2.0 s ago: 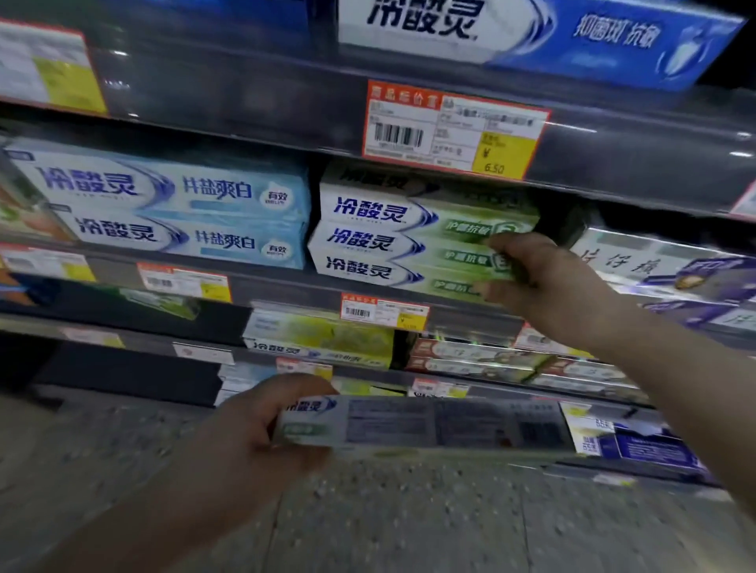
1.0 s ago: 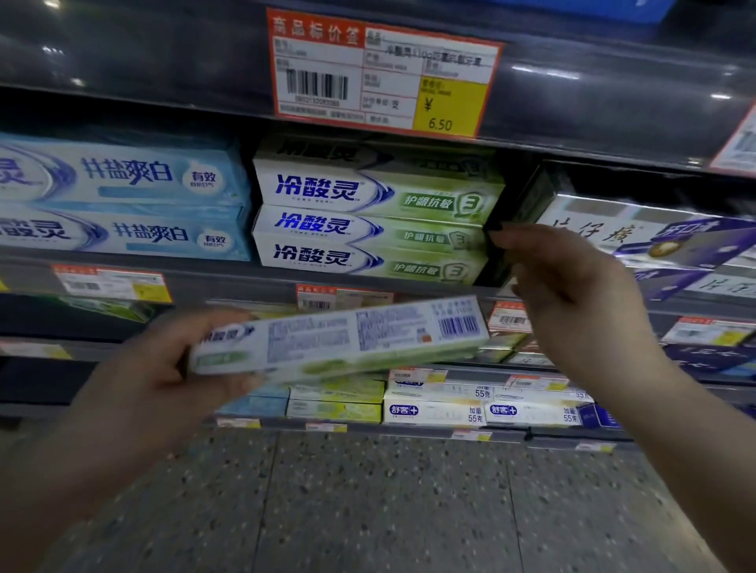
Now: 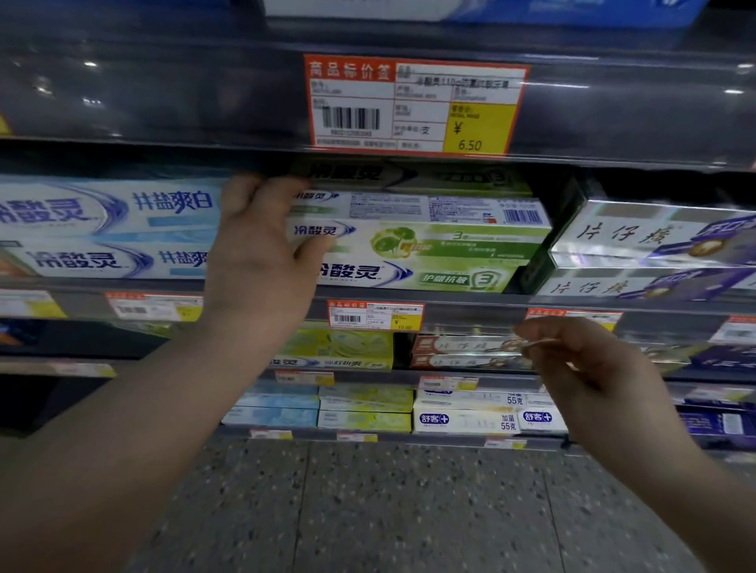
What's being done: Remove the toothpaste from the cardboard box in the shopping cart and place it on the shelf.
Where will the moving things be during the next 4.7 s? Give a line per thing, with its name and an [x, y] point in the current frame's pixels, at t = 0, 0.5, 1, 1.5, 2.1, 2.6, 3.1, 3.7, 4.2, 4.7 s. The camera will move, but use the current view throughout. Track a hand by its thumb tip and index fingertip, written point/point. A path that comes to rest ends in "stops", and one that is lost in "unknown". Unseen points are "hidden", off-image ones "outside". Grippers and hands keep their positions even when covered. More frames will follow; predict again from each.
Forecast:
green and white toothpaste box: [416, 230] [415, 226] [415, 226] [413, 225] [423, 305] [414, 247] [408, 230] stops
left hand: [324, 230]/[305, 178] [325, 278]/[331, 221] [331, 284]/[334, 231] [335, 252]/[346, 201] [301, 311]/[264, 245] [305, 248]/[280, 172] [310, 276]/[312, 209] [318, 293]/[292, 232] [319, 295]/[290, 234] [342, 408]/[300, 338]
right hand: [527, 349]/[508, 344] [502, 314]/[503, 294] [477, 299]/[493, 277] [484, 274]/[491, 222] [560, 304]/[551, 263] [517, 258]/[549, 202] [498, 279]/[511, 217] [481, 303]/[500, 233] [484, 305]/[499, 233] [453, 402]/[456, 309]

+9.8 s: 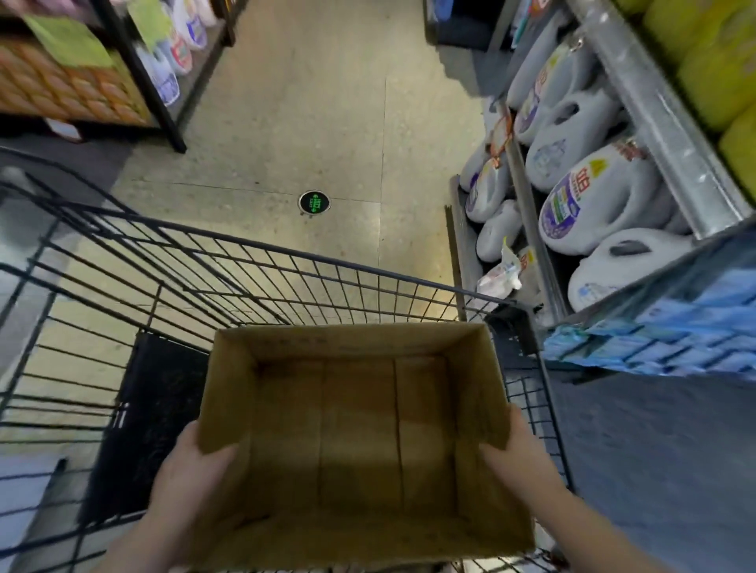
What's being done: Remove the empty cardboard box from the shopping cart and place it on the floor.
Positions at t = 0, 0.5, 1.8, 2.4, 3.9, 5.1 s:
open brown cardboard box: [358, 443] [436, 399] outside outside outside outside
left hand: [249, 435]/[215, 424] [295, 387]/[256, 341] outside outside outside outside
right hand: [474, 444]/[493, 408] [658, 455]/[687, 416] unknown

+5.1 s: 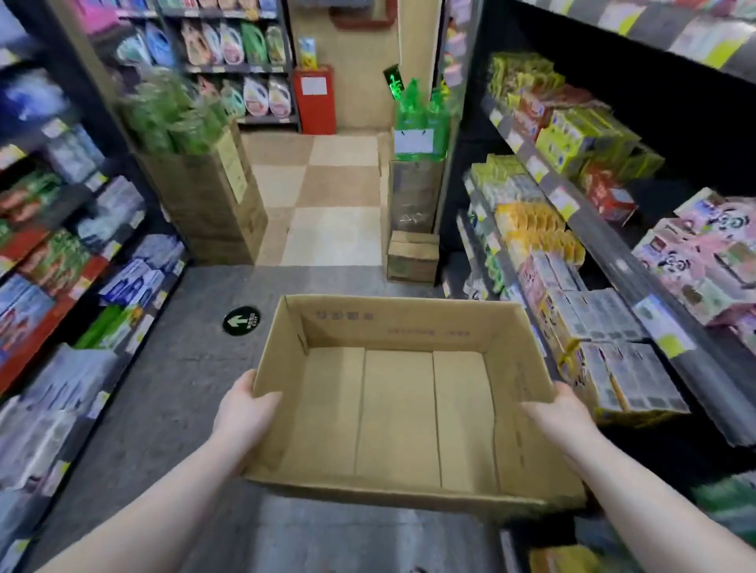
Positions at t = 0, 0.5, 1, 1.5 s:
open brown cardboard box: [404, 404] [390, 258] [397, 239] [400, 271]
left hand: [279, 393]/[276, 373] [315, 250]/[307, 242] [345, 235]/[337, 232] [356, 271]/[359, 267]
right hand: [517, 403]/[533, 389] [457, 255]/[472, 253] [444, 239]/[457, 240] [438, 276]/[441, 276]

